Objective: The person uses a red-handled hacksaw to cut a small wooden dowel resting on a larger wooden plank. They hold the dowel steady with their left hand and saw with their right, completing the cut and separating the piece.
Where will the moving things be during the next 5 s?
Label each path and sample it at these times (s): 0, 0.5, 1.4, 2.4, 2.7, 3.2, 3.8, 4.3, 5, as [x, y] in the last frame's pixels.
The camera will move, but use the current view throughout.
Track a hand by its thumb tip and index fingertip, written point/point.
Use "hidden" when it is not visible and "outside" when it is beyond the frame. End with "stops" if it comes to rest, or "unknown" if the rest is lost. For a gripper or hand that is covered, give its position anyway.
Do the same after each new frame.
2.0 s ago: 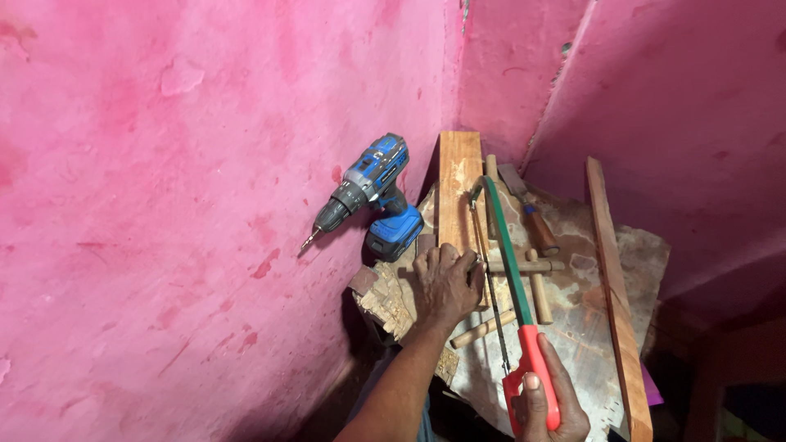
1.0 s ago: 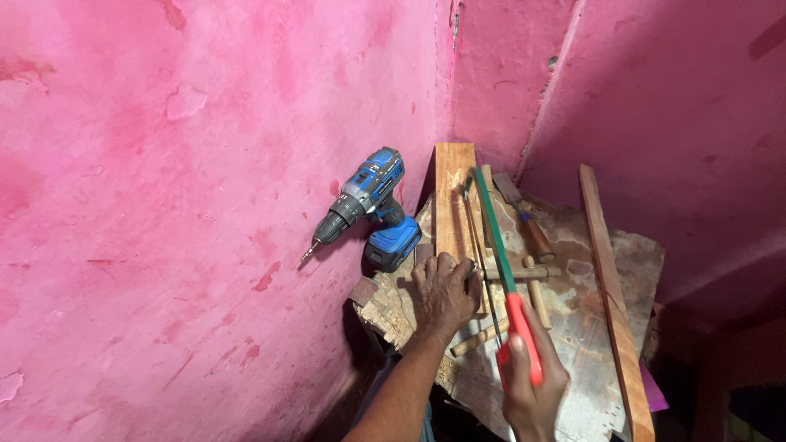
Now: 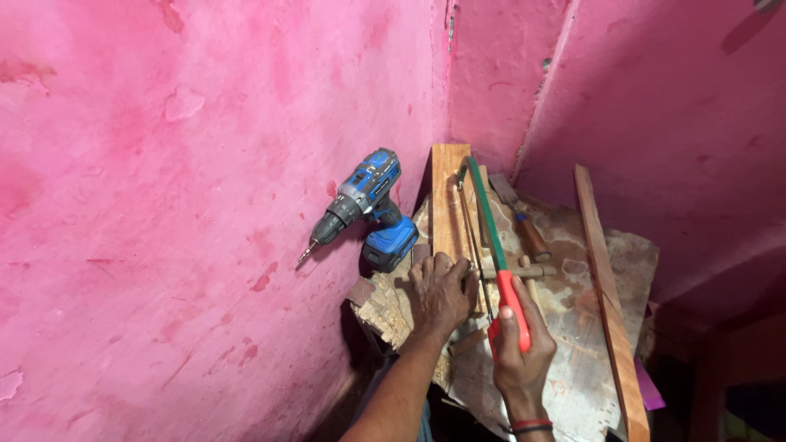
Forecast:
red-handled hacksaw with green frame: [496, 244] [503, 259] [504, 265] [500, 239] [513, 291] [575, 230] [631, 270] [639, 268] [640, 275]
long grooved wooden dowel: [485, 274] [489, 275] [488, 271] [489, 271] [489, 271] [483, 273] [486, 277] [488, 279] [453, 203]
left hand: [477, 271]/[465, 266] [479, 273]/[467, 269] [477, 271]/[467, 268] [480, 269]/[468, 265] [479, 271]/[468, 267] [478, 275]/[466, 265] [490, 286]/[474, 269] [487, 290]/[472, 272] [455, 221]/[441, 193]
right hand: [509, 313]/[521, 286] [519, 332]/[531, 303] [523, 343]/[534, 312] [516, 309]/[526, 280] [534, 371]/[543, 339] [601, 314]/[599, 290] [682, 354]/[643, 327] [690, 352]/[654, 324] [680, 347]/[645, 325]

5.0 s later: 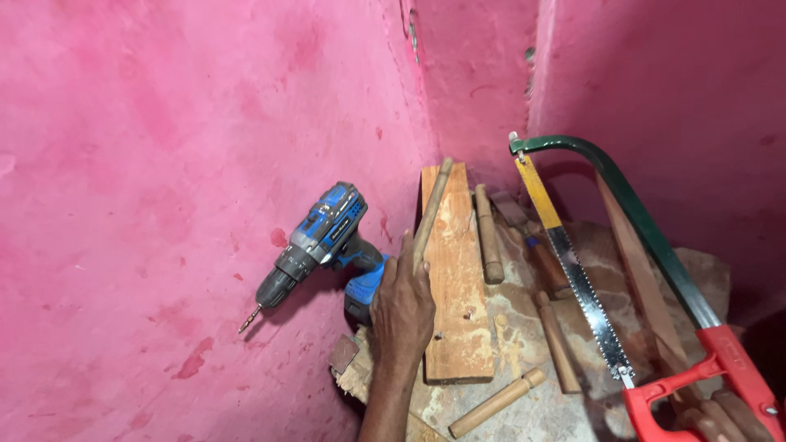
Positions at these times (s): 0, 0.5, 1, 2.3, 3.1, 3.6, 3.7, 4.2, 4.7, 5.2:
red-handled hacksaw with green frame: [688, 295] [690, 295] [648, 292] [560, 300] [555, 298] [570, 297] stops
long grooved wooden dowel: [420, 242] [421, 284] [442, 256] [443, 277] [447, 274] stops
left hand: [425, 264]/[405, 232] [430, 292]/[423, 264] [442, 266]/[441, 259] [437, 261]/[456, 260] [439, 265]/[451, 259] [441, 265]/[455, 261] [441, 267]/[456, 260] [442, 267]/[452, 259] [439, 268]/[450, 253] [444, 269]/[446, 251]
right hand: [763, 391]/[707, 363] [772, 387]/[703, 353] [747, 384]/[670, 351] [654, 364]/[609, 347] [647, 369]/[607, 360] [638, 389]/[651, 402] [639, 392]/[650, 399] [641, 395]/[651, 399] [648, 365]/[623, 372] [634, 367]/[630, 380]

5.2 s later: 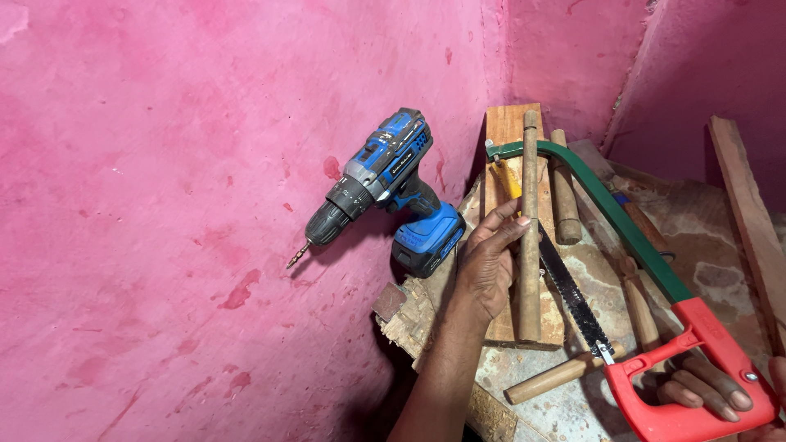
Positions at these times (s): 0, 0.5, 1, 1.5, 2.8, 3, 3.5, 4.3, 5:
red-handled hacksaw with green frame: [662, 274] [662, 274] [662, 274] [662, 272] [665, 275] [664, 277] [665, 276] [659, 282] outside
long grooved wooden dowel: [529, 223] [529, 223] [527, 224] [523, 223] [526, 225] [530, 226] [535, 227] [543, 231] [557, 287]
left hand: [524, 221]/[525, 201] [524, 221]/[526, 202] [520, 219]/[527, 204] [510, 214]/[529, 205] [516, 219]/[526, 200] [522, 221]/[526, 196] [529, 231]/[530, 198] [543, 251]/[540, 215] [532, 302]/[549, 281]
right hand: [743, 364]/[736, 378] [730, 377]/[741, 391] [768, 375]/[732, 372] [778, 379]/[713, 352] [779, 380]/[712, 351] [779, 378]/[716, 353] [784, 368]/[698, 337] [771, 371]/[688, 341] outside

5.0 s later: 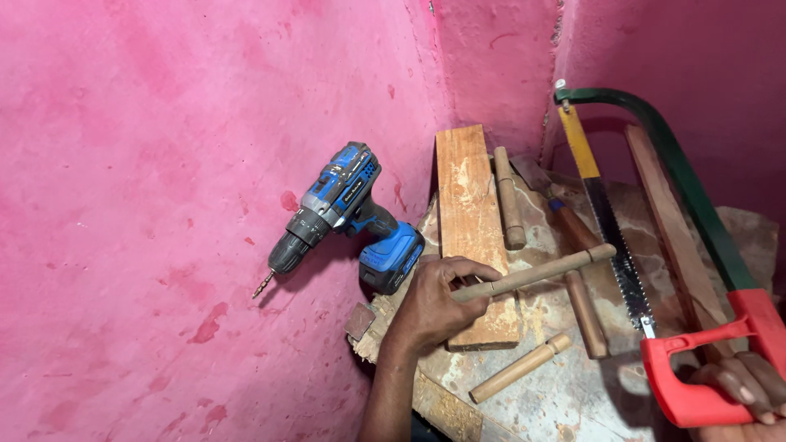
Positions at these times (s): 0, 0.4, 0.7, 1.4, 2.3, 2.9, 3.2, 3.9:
red-handled hacksaw with green frame: [727, 255] [748, 256] [689, 250] [556, 299] [526, 316] [505, 277] [512, 296] [518, 297]
left hand: [481, 302]/[495, 282] [488, 301]/[483, 282] [493, 300]/[484, 290] [490, 300]/[485, 282] [489, 298]/[480, 286] stops
right hand: [775, 384]/[784, 411] [785, 391]/outside outside/[733, 341] [604, 425]/[622, 364] [556, 441]/[588, 384] [532, 372]/[549, 322] [537, 398]/[556, 348] [546, 405]/[565, 354]

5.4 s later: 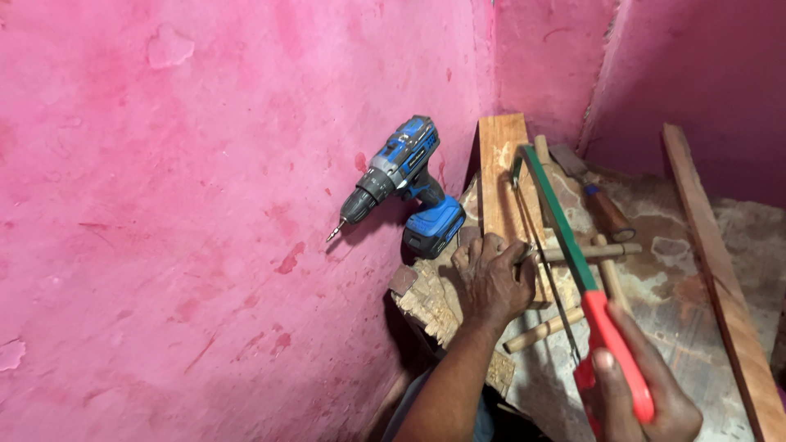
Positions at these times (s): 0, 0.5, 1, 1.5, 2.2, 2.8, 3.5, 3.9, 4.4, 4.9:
red-handled hacksaw with green frame: [577, 262] [571, 252] [570, 258] [574, 236] [556, 219] [563, 216] [570, 240] [563, 215] [557, 194] [556, 184]
long grooved wooden dowel: [549, 255] [552, 254] [546, 252] [546, 254] [544, 255] [547, 255] [544, 248] [547, 242] stops
left hand: [534, 260]/[525, 255] [535, 255]/[524, 254] [530, 258]/[523, 248] [531, 262]/[523, 251] [529, 259]/[523, 250] [530, 261]/[522, 247] [530, 255]/[524, 242] [533, 246]/[526, 239] stops
right hand: [600, 351]/[618, 309] [587, 345]/[606, 305] [592, 363]/[611, 322] [597, 327]/[618, 290] [581, 299]/[595, 263] [585, 290]/[597, 256] [593, 317]/[607, 280] [596, 293]/[607, 262] [586, 275]/[601, 239] [585, 256]/[598, 223]

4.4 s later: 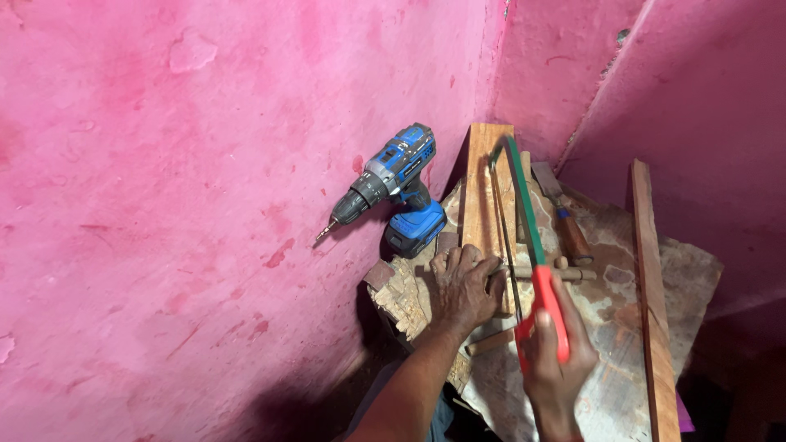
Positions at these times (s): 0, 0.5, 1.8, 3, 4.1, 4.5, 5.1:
red-handled hacksaw with green frame: [534, 239] [535, 231] [547, 282] [535, 256] [540, 259] [550, 289] [546, 292]
right hand: [546, 316]/[564, 285] [549, 301]/[564, 272] [558, 363]/[572, 330] [549, 335]/[564, 303] [552, 339]/[569, 308] [561, 367]/[574, 334] [557, 370]/[572, 336]

